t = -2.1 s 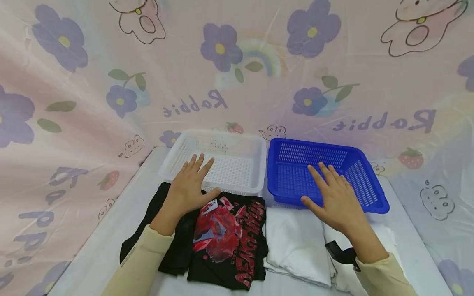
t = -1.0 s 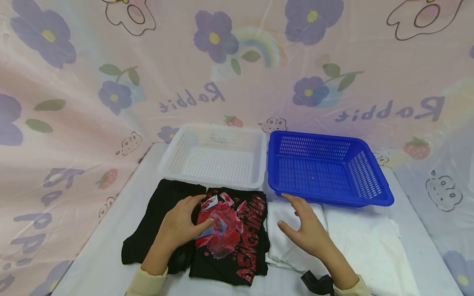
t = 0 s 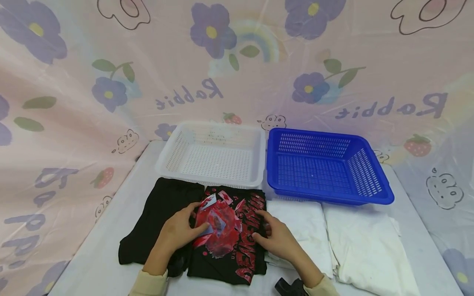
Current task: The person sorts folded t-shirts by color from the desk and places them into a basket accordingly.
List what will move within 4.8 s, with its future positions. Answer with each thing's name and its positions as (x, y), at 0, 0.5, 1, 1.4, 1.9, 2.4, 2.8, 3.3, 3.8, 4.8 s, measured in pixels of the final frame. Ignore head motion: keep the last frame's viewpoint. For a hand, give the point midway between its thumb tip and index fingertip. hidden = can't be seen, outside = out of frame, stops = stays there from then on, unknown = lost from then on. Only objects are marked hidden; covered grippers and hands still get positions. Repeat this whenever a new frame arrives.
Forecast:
black t-shirt with red print: (228, 233) (227, 233) (229, 233) (230, 234) (231, 236) (233, 238) (235, 237) (239, 230) (239, 200) (227, 141)
left hand: (207, 215) (209, 218) (214, 220) (214, 220) (216, 220) (214, 223) (214, 223) (215, 215) (212, 188) (206, 130)
right hand: (255, 224) (248, 224) (244, 229) (244, 231) (246, 232) (250, 237) (254, 237) (259, 228) (260, 197) (245, 135)

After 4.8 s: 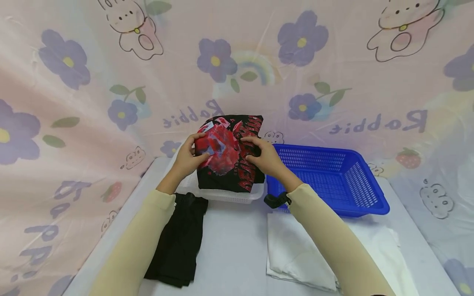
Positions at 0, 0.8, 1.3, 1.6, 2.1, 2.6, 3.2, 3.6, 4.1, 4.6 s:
black t-shirt with red print: (229, 153) (222, 166) stops
plain black t-shirt: (179, 238) (179, 238) (179, 238) (179, 238) (179, 238) (179, 238) (179, 238) (179, 238) (179, 238) (179, 223)
left hand: (209, 144) (204, 159) (203, 162) (203, 164) (201, 164) (199, 156) (172, 186) (157, 209) (159, 219) (165, 222)
right hand: (245, 148) (235, 163) (235, 170) (235, 172) (236, 170) (234, 165) (213, 196) (205, 217) (198, 226) (193, 229)

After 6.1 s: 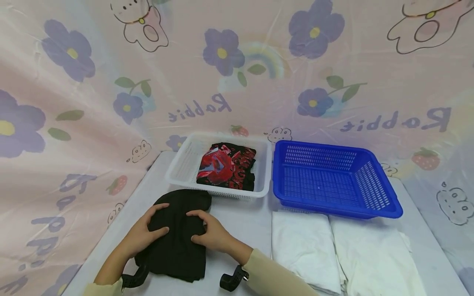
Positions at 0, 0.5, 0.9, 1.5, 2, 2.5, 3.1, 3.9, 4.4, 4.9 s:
plain black t-shirt: (176, 234) (174, 233) (181, 221) (201, 181) (215, 155) (221, 156) (222, 167) stops
left hand: (170, 216) (163, 216) (165, 207) (185, 169) (202, 139) (212, 139) (212, 156) (211, 160) (209, 157) (221, 168)
right hand: (189, 228) (189, 227) (196, 213) (216, 174) (231, 146) (237, 146) (237, 164) (238, 168) (240, 168) (261, 178)

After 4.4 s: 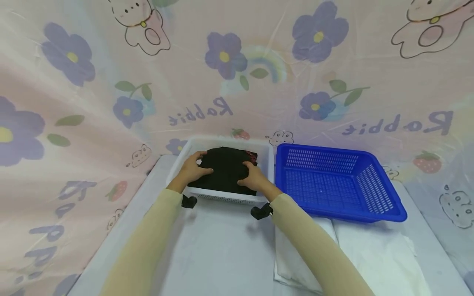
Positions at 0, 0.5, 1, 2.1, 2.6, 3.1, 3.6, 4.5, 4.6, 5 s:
bright white t-shirt: (306, 253) (306, 253) (306, 253) (306, 253) (307, 255) (304, 255) (302, 254) (299, 255) (297, 254) (300, 240)
left hand: (211, 161) (224, 172) (268, 214) (287, 246) (289, 245) (298, 252) (297, 246) (289, 252) (287, 252) (287, 238)
right hand: (242, 172) (265, 182) (306, 210) (327, 250) (322, 250) (314, 250) (310, 251) (315, 258) (314, 258) (323, 248)

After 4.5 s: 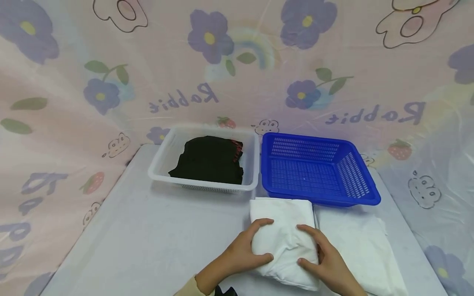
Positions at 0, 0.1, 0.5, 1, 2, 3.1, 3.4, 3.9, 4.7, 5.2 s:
bright white t-shirt: (284, 242) (283, 241) (286, 228) (296, 205) (305, 175) (307, 157) (307, 160) (306, 164) (306, 171) (305, 175)
left hand: (277, 240) (274, 240) (274, 227) (281, 201) (289, 173) (295, 157) (297, 160) (297, 163) (297, 171) (296, 177)
right hand: (300, 244) (300, 244) (308, 234) (317, 216) (324, 179) (326, 158) (325, 160) (323, 165) (322, 172) (322, 180)

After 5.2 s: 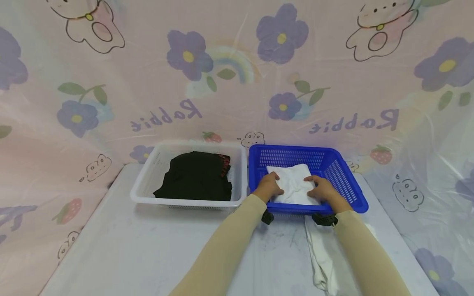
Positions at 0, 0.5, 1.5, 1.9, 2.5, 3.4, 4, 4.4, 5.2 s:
left hand: (284, 187) (281, 182) (314, 190) (323, 228) (319, 240) (324, 243) (329, 246) (329, 254) (329, 256)
right hand: (310, 188) (313, 184) (334, 187) (356, 228) (373, 250) (364, 251) stops

